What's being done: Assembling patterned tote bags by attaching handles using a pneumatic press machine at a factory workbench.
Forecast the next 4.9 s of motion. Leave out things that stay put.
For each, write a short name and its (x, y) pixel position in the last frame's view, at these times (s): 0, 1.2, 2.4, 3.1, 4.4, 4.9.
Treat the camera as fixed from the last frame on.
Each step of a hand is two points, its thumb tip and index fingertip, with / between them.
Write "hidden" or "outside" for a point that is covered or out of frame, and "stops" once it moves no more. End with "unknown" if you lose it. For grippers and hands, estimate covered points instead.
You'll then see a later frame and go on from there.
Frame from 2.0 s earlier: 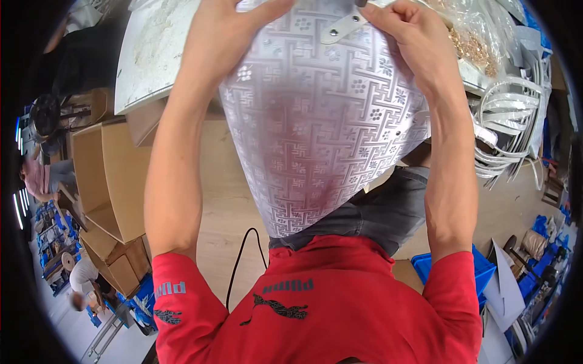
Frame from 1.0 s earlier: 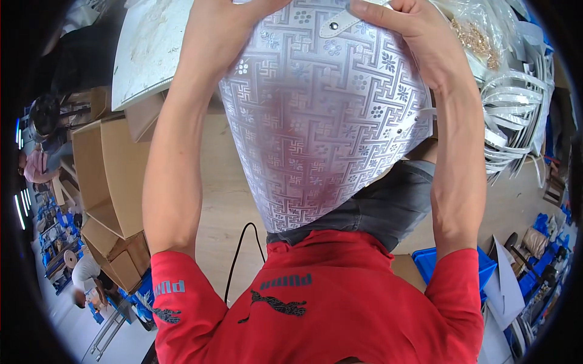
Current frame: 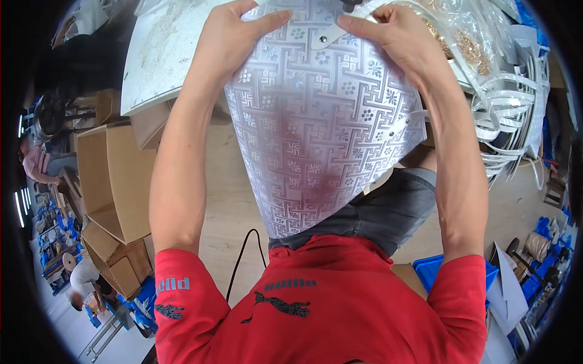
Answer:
silver patterned bag panel with white handle: (319, 114) (318, 121) (291, 111) (313, 127) (315, 125) (322, 126)
left hand: (295, 19)/(274, 18) (286, 27)/(267, 28) (197, 50)/(185, 64) (345, 42)/(339, 21) (343, 34)/(337, 20) (349, 38)/(354, 21)
right hand: (345, 22)/(355, 36) (362, 26)/(363, 47) (364, 36)/(364, 43) (367, 23)/(368, 28) (367, 23)/(365, 24) (366, 22)/(363, 25)

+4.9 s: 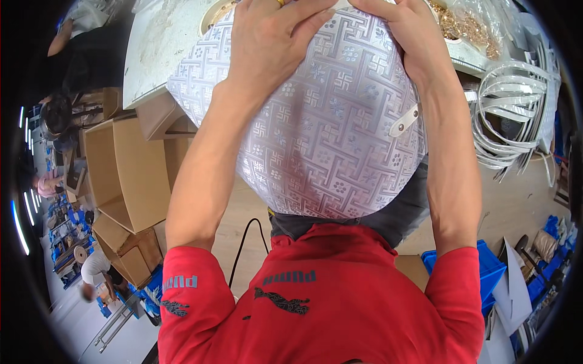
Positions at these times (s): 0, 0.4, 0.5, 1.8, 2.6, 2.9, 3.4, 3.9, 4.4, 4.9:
silver patterned bag panel with white handle: (314, 109) (313, 107) (312, 107) (248, 249) (182, 270) (204, 303) (206, 304) (171, 296) (247, 269) (301, 215)
left hand: (335, 16)/outside (321, 20)/outside (322, 21)/outside (185, 188)/(205, 160) (163, 298)/(164, 305) (186, 315)/(189, 325) (177, 313)/(172, 318) (163, 304)/(132, 322) outside/(125, 327) (294, 147)/(301, 125)
right hand: outside/(354, 3) outside/(355, 5) outside/(357, 5) (232, 212)/(221, 200) (214, 210)/(191, 210) (222, 253)/(201, 256) (240, 263)/(219, 259) (180, 255)/(173, 242) unknown

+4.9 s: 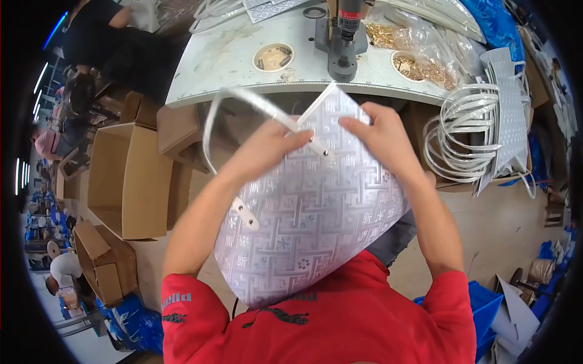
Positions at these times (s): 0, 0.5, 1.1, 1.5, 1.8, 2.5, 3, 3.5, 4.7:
silver patterned bag panel with white handle: (310, 205) (317, 140) (319, 138) (317, 137) (318, 138) (323, 147) (330, 133) (342, 123) (336, 132)
left hand: (314, 138)/(316, 133) (343, 61)/(331, 64) (344, 58)/(331, 58) (337, 56)/(322, 64) (335, 53)/(324, 60) (340, 94)/(340, 85) (326, 74)/(323, 68) (341, 54)/(334, 49) (329, 53)/(332, 54)
right hand: (346, 124)/(353, 122) (369, 64)/(367, 67) (372, 60)/(372, 63) (371, 64)/(373, 67) (371, 64)/(375, 68) (357, 79)/(357, 82) (355, 69)/(357, 70) (362, 53)/(366, 52) (363, 55)/(369, 55)

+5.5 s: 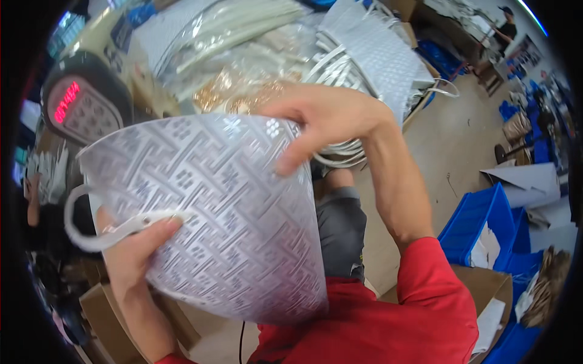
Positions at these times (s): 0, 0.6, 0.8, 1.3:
silver patterned bag panel with white handle: (228, 214) (481, 156) (481, 106) (359, 42)
right hand: (269, 172)/(260, 148) (553, 234)/(561, 187) unknown

